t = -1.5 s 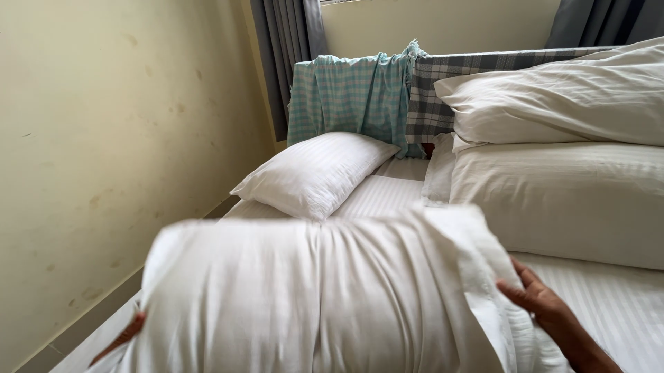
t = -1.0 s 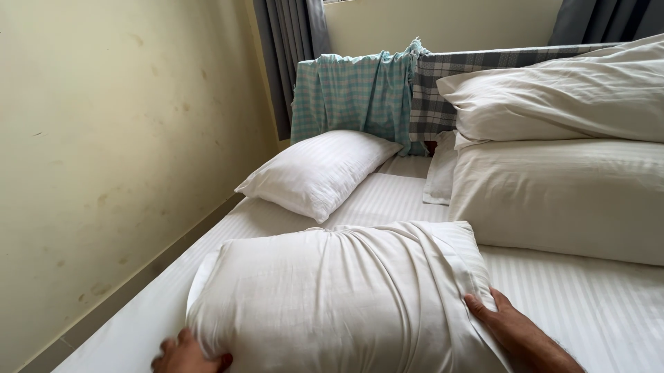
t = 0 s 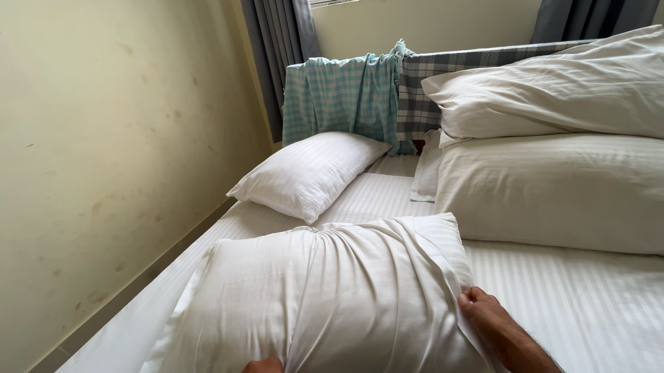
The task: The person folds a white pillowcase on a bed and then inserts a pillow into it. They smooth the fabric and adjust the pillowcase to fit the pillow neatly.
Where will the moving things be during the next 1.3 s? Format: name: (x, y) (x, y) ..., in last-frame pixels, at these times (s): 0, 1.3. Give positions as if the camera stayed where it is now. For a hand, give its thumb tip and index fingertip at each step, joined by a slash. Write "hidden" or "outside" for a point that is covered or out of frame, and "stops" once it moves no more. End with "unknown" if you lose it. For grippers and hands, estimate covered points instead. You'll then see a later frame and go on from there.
white pillow: (363, 295) (410, 281)
left hand: (313, 359)/(289, 359) (295, 314)/(275, 321)
right hand: (461, 298)/(461, 303) (435, 314)/(472, 289)

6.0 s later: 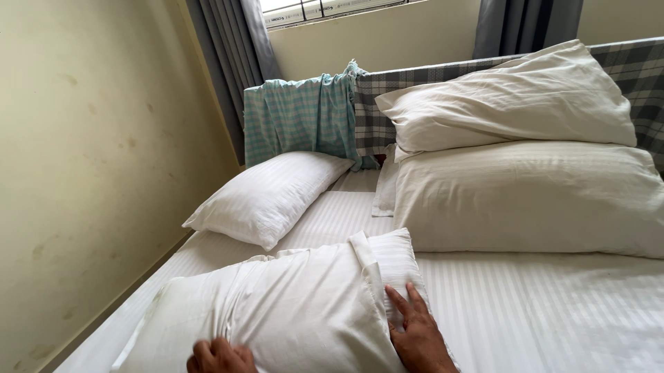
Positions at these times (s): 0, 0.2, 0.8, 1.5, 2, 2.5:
right hand: (388, 319)/(388, 286) (394, 321)/(390, 294) (397, 331)/(391, 299) (403, 335)/(392, 299) stops

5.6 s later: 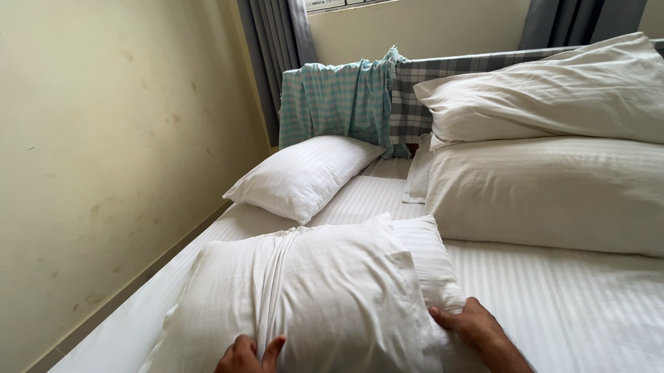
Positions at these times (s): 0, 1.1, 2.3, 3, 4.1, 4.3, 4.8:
white pillowcase: (296, 300) (296, 285) (291, 281) (291, 269) (279, 290) (271, 291) (256, 296)
white pillow: (427, 285) (419, 276) (423, 262) (486, 242) (452, 268) (450, 269) (438, 275)
left hand: (280, 344)/(251, 359) (279, 267)/(255, 269) (206, 278)/(188, 288) (202, 293)/(142, 266) (138, 280)/(143, 276) (242, 303)/(225, 265) (204, 269)/(194, 278)
right hand: (430, 309)/(450, 317) (420, 289)/(459, 287) (434, 293)/(444, 272) (485, 277)/(505, 228) (444, 268)/(444, 228) (448, 265)/(446, 224) (447, 261)/(442, 227)

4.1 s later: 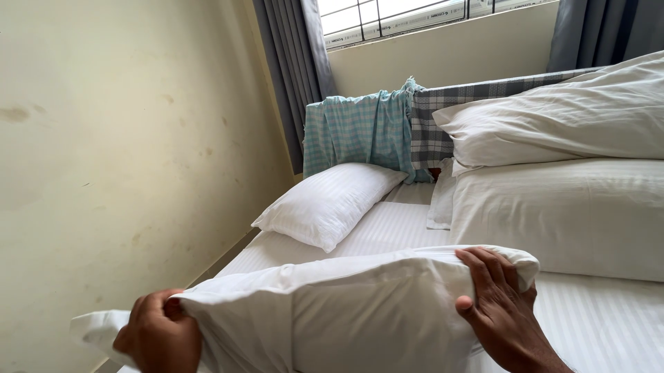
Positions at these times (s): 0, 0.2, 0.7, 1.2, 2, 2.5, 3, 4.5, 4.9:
white pillowcase: (301, 316) (294, 318) (279, 322) (286, 324) (288, 300) (303, 320) (313, 333) (307, 340) (306, 332)
white pillow: (472, 295) (470, 296) (458, 302) (441, 310) (453, 284) (449, 306) (455, 313) (447, 323) (444, 317)
left hand: (171, 305)/(176, 301) (267, 329)/(251, 292) (232, 295)/(222, 303) (273, 320)/(273, 318) (267, 328)/(264, 330) unknown
right hand: (463, 295)/(462, 253) (467, 292)/(464, 250) (466, 288)/(461, 252) (459, 286)/(464, 265) (484, 302)/(484, 282) outside/(487, 371) (414, 355)/(425, 306) (409, 335)/(412, 298) (403, 348)/(402, 300)

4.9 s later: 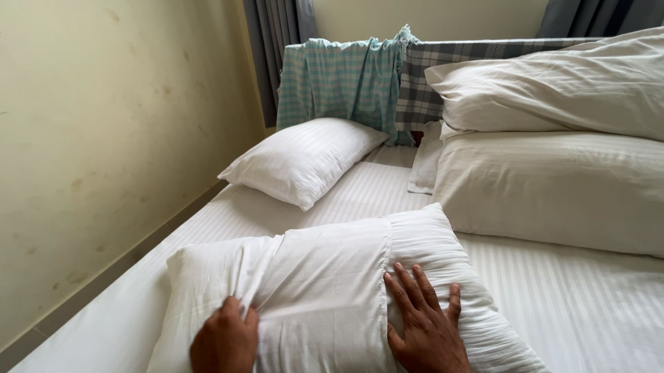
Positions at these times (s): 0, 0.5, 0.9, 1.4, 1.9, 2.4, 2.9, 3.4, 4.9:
white pillowcase: (280, 300) (283, 301) (278, 303) (275, 298) (274, 297) (269, 295) (273, 295) (274, 294) (272, 290)
white pillow: (431, 290) (427, 293) (427, 293) (429, 292) (427, 290) (416, 288) (419, 284) (420, 280) (413, 267)
left hand: (255, 309)/(235, 306) (275, 301)/(259, 295) (278, 348)/(249, 353) (272, 323)/(250, 317) (269, 318)/(246, 311) (227, 323)/(223, 320) (272, 274)/(247, 266) (244, 254)/(235, 251) (269, 221)/(260, 225)
right hand: (384, 320)/(387, 272) (383, 319)/(385, 270) (377, 319)/(386, 271) (384, 336)/(386, 277) (380, 332)/(384, 275) (375, 307)/(390, 279) (372, 286)/(377, 263) (373, 285)/(380, 255) (367, 297)/(378, 259)

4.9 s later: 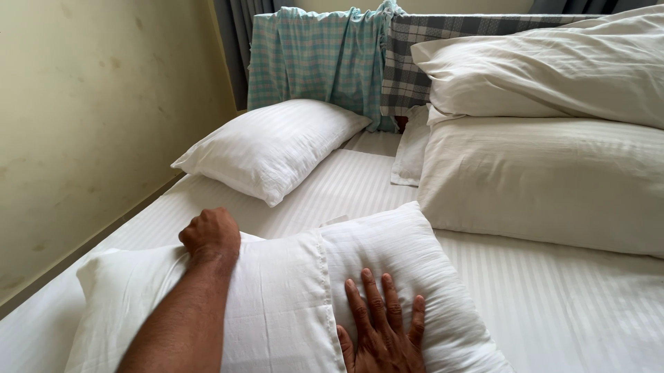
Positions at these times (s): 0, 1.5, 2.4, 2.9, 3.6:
white pillowcase: (233, 309) (233, 330) (216, 330) (206, 348) (210, 345)
white pillow: (394, 290) (396, 322) (394, 327) (392, 336) (399, 333)
left hand: (230, 228)/(220, 232) (228, 304)/(208, 316) (231, 344)/(210, 365) outside outside
right hand: (340, 326)/(353, 280) (337, 323)/(358, 279) (326, 344)/(343, 295) (338, 350)/(356, 304) outside/(375, 330)

